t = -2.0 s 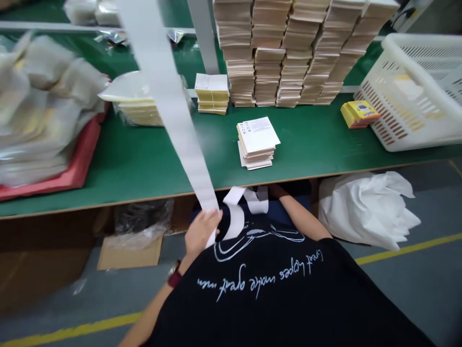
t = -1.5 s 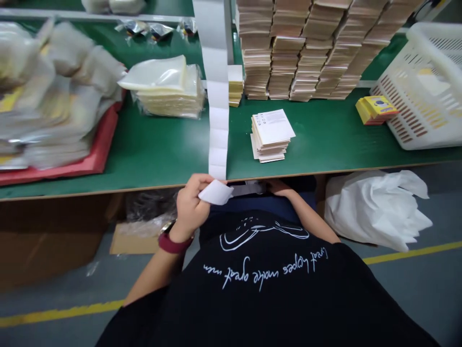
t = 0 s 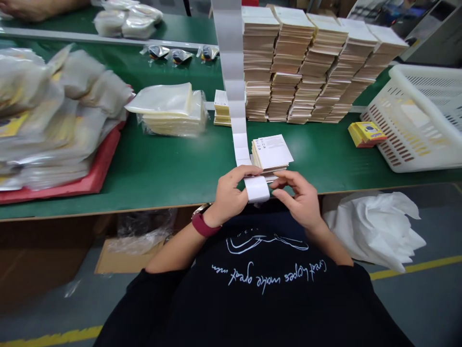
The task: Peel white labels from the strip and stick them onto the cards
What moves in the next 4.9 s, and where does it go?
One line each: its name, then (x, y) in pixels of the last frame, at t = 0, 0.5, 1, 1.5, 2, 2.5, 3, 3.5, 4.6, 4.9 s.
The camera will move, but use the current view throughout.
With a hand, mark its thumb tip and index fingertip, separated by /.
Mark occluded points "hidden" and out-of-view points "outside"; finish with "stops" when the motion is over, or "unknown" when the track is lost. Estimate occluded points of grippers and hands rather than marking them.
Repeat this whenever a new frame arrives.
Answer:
long white label strip: (239, 130) (239, 131) (227, 131) (211, 115) (213, 116) (231, 114) (239, 121) (240, 119) (228, 117) (228, 118)
white printed card: (274, 151) (274, 151) (274, 151) (274, 151) (274, 151) (296, 146) (288, 148) stops
white label: hidden hidden hidden (285, 150) (277, 151) (297, 155) hidden hidden hidden hidden
left hand: (257, 182)/(261, 175) (257, 182)/(263, 184) (254, 180)/(263, 181) (260, 177)/(268, 177) (258, 178)/(274, 169) (257, 174)/(271, 157) (260, 167)/(256, 157) (261, 171)/(254, 150) (260, 177)/(266, 176) (259, 177)/(266, 177)
right hand: (275, 191)/(276, 175) (264, 188)/(267, 183) (272, 183)/(274, 186) (288, 139)/(294, 140) (279, 143)/(283, 145) (297, 147)/(302, 149) (266, 176)/(264, 175) (265, 178)/(269, 178) (281, 138)/(284, 140) (280, 143)/(282, 143)

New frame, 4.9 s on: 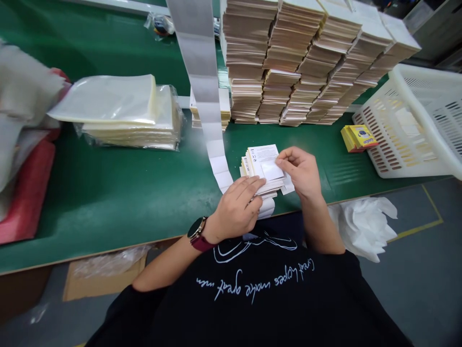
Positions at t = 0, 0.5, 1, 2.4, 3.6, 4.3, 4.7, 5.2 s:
long white label strip: (212, 133) (212, 131) (212, 130) (223, 138) (230, 164) (229, 149) stops
white printed card: (266, 162) (266, 162) (268, 167) hidden (293, 168) stops
white label: hidden hidden hidden hidden hidden (280, 193) (270, 192) (279, 191)
left hand: (254, 205)/(263, 204) (256, 202)/(260, 203) (256, 204)/(261, 203) (252, 210)/(258, 211) (255, 228)/(265, 227) (255, 213)/(262, 213) stops

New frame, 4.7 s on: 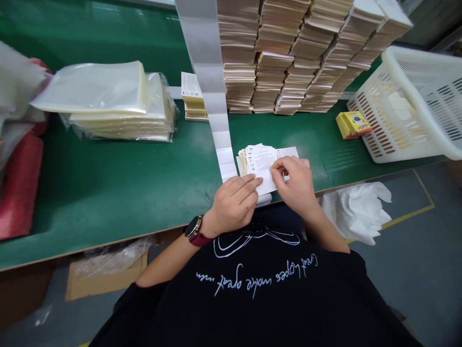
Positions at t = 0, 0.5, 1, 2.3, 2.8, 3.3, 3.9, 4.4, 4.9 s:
long white label strip: (221, 135) (220, 134) (222, 133) (225, 144) (226, 137) (225, 133) (225, 133) (226, 134) (229, 137)
white printed card: (263, 167) (273, 167) (293, 162) (298, 166) (298, 166) hidden hidden hidden hidden
white printed card: hidden hidden (275, 167) (275, 167) (275, 167) (275, 167) (276, 167) (298, 162) (300, 166)
white label: hidden hidden hidden hidden (302, 175) (280, 173) (278, 176) (298, 170) hidden
left hand: (253, 199)/(259, 198) (255, 200)/(261, 200) (254, 200)/(260, 201) (264, 202)/(273, 201) (260, 194)/(267, 193) (260, 194)/(267, 194) (260, 195)/(268, 193) (259, 194)/(266, 193) (264, 196)/(267, 200)
right hand: (273, 169)/(272, 171) (278, 167)/(283, 172) (296, 161)/(300, 161) (284, 201)/(287, 202) (310, 168)/(313, 170) (284, 164)/(287, 167) (278, 166)/(287, 166) (303, 159)/(301, 162) (281, 205)/(284, 204)

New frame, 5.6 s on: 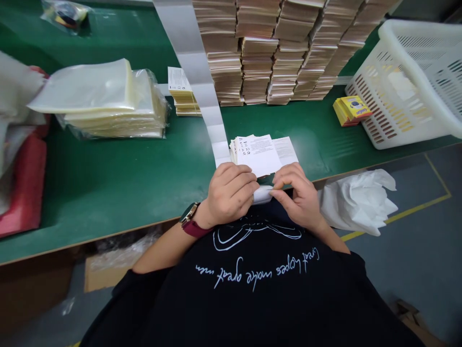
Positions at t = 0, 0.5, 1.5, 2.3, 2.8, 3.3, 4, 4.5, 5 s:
white printed card: (263, 155) (263, 155) (289, 151) (282, 151) hidden hidden hidden hidden hidden
white printed card: hidden hidden (258, 156) (258, 156) (258, 156) (256, 157) (281, 155) stops
white label: hidden (271, 160) (289, 160) hidden hidden hidden hidden hidden hidden
white label: hidden hidden hidden (262, 184) (262, 161) (258, 165) (283, 162) stops
left hand: (253, 189)/(261, 189) (247, 184)/(255, 183) (248, 185)/(255, 184) (250, 187)/(257, 184) (246, 190)/(253, 187) (246, 189)/(253, 185) (251, 186)/(250, 190) (255, 194)/(261, 192) (244, 189)/(249, 188)
right hand: (272, 190)/(275, 192) (277, 149)/(282, 150) (289, 152)/(292, 152) (272, 187)/(275, 190) (270, 152)/(273, 153) (266, 155)/(269, 150) (284, 172)/(290, 156) (269, 190)/(274, 186) (308, 165)/(309, 166)

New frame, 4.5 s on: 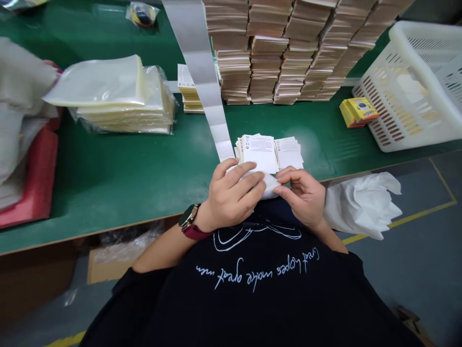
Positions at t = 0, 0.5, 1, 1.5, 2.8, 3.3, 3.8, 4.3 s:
long white label strip: (218, 125) (221, 126) (220, 126) (219, 125) (222, 126) (222, 130) (223, 138) (223, 135)
white printed card: (259, 153) (259, 153) (259, 153) (263, 156) (290, 156) stops
white label: hidden (303, 170) (266, 163) (268, 165) hidden hidden hidden hidden
white label: hidden hidden hidden hidden hidden hidden (286, 197) (306, 195)
left hand: (261, 191)/(267, 190) (249, 187)/(254, 186) (251, 191)/(256, 189) (253, 190)/(259, 189) (254, 187)/(248, 194) (260, 200)/(263, 199) (272, 215)/(263, 222) (268, 201)/(265, 209)
right hand: (275, 188)/(280, 185) (315, 164)/(316, 166) (273, 151)/(273, 155) (268, 158)/(277, 155) (280, 191)/(281, 185) (279, 197)/(282, 199) (300, 183)/(303, 186) (310, 179)/(314, 183)

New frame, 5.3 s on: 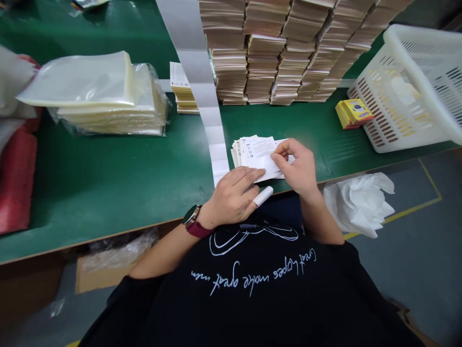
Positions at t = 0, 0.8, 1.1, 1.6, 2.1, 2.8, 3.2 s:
long white label strip: (214, 130) (212, 132) (211, 133) (214, 132) (221, 138) (221, 134) (215, 129)
white printed card: (263, 158) (271, 157) (276, 157) (296, 159) (296, 159) (296, 159) hidden
white label: hidden hidden hidden hidden hidden (316, 196) (278, 162)
left hand: (260, 197)/(259, 195) (258, 194)/(260, 193) (258, 194)/(260, 193) (253, 197)/(260, 198) (257, 205)/(274, 199) (258, 187)/(264, 189) (254, 184)/(264, 185)
right hand: (274, 156)/(275, 158) (278, 159)/(284, 161) (283, 154)/(280, 154) (289, 185)/(295, 171) (280, 206)/(283, 200) (323, 185)/(320, 187) (281, 152)/(285, 154)

